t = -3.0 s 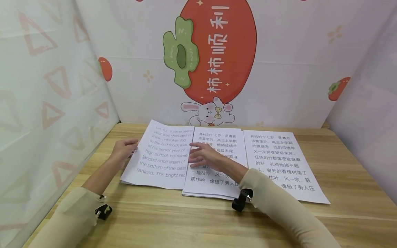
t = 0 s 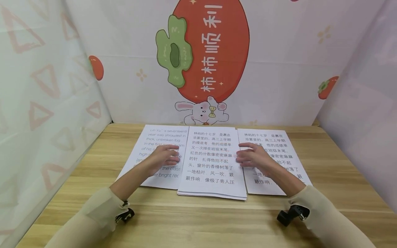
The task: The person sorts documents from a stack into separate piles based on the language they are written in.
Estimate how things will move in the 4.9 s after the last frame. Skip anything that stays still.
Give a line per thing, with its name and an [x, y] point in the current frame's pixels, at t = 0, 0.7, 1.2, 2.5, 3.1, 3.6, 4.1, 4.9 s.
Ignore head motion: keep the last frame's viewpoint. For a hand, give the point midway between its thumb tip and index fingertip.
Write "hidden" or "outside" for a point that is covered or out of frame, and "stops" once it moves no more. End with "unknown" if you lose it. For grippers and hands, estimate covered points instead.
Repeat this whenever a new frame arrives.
white sheet with Chinese text: [212, 159] [212, 159] [213, 159] [233, 151] [257, 149] [271, 154] [276, 159] [272, 160]
left hand: [177, 151] [181, 151] [183, 150] [206, 148] [226, 148] [243, 155] [248, 159] [234, 153]
right hand: [240, 150] [246, 149] [245, 149] [261, 144] [286, 144] [299, 148] [301, 154] [300, 151]

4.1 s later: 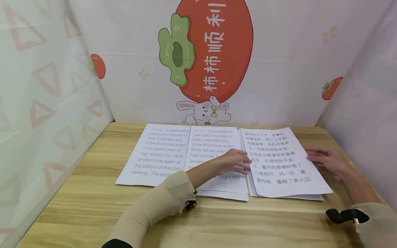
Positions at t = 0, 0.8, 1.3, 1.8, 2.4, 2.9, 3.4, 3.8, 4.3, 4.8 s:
white sheet with English text: [215, 160] [215, 160] [215, 160] [215, 160] [215, 160] [215, 160] [216, 160] [216, 160] [207, 159] [207, 158]
left hand: [250, 160] [236, 154] [212, 148] [194, 147] [184, 147] stops
right hand: [304, 155] [303, 152] [269, 150] [250, 152] [248, 153] [248, 153] [248, 152] [243, 154] [238, 156] [240, 154]

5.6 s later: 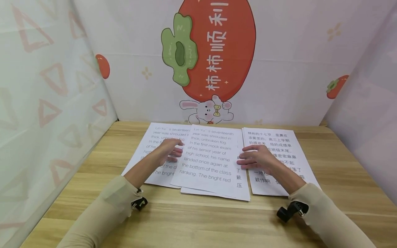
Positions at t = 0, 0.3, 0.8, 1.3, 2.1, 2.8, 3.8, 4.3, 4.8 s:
white sheet with English text: [208, 157] [208, 157] [209, 158] [212, 156] [196, 146] [176, 144] [159, 150] stops
left hand: [181, 145] [180, 145] [186, 153] [185, 153] [169, 144] [148, 139] [134, 142] [133, 142] [137, 142]
right hand: [243, 153] [243, 153] [240, 152] [238, 154] [225, 142] [204, 144] [188, 149] [189, 147] [194, 147]

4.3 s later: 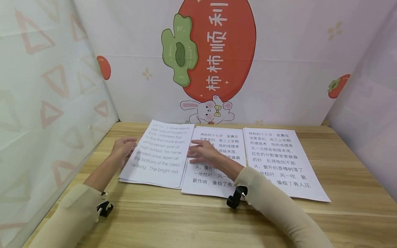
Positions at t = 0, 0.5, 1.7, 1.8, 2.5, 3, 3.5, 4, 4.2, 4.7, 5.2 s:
left hand: [134, 142] [138, 143] [188, 152] [188, 152] [187, 151] [187, 151] [186, 150] stops
right hand: [190, 147] [195, 147] [238, 151] [240, 151] [250, 152] stops

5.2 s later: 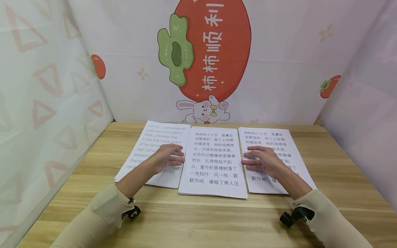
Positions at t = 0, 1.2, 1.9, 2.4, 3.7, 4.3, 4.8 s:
white sheet with Chinese text: [213, 159] [212, 156] [216, 154] [231, 153] [269, 153] [275, 158] [272, 160]
left hand: [180, 149] [185, 154] [187, 154] [201, 152] [241, 146] [248, 153] [241, 150]
right hand: [248, 152] [246, 152] [245, 157] [259, 152] [295, 147] [304, 152] [304, 150]

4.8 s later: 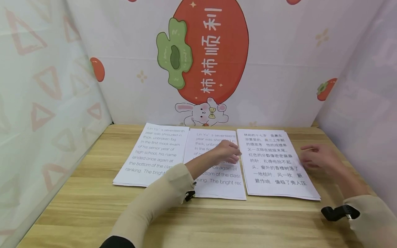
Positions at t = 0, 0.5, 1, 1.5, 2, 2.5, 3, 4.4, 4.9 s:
left hand: [240, 152] [211, 148] [188, 146] [182, 145] [183, 146] [182, 145] [182, 145] [190, 153] [189, 155]
right hand: [302, 152] [262, 151] [247, 150] [246, 150] [245, 150] [246, 150] [245, 150] [239, 154] [241, 156]

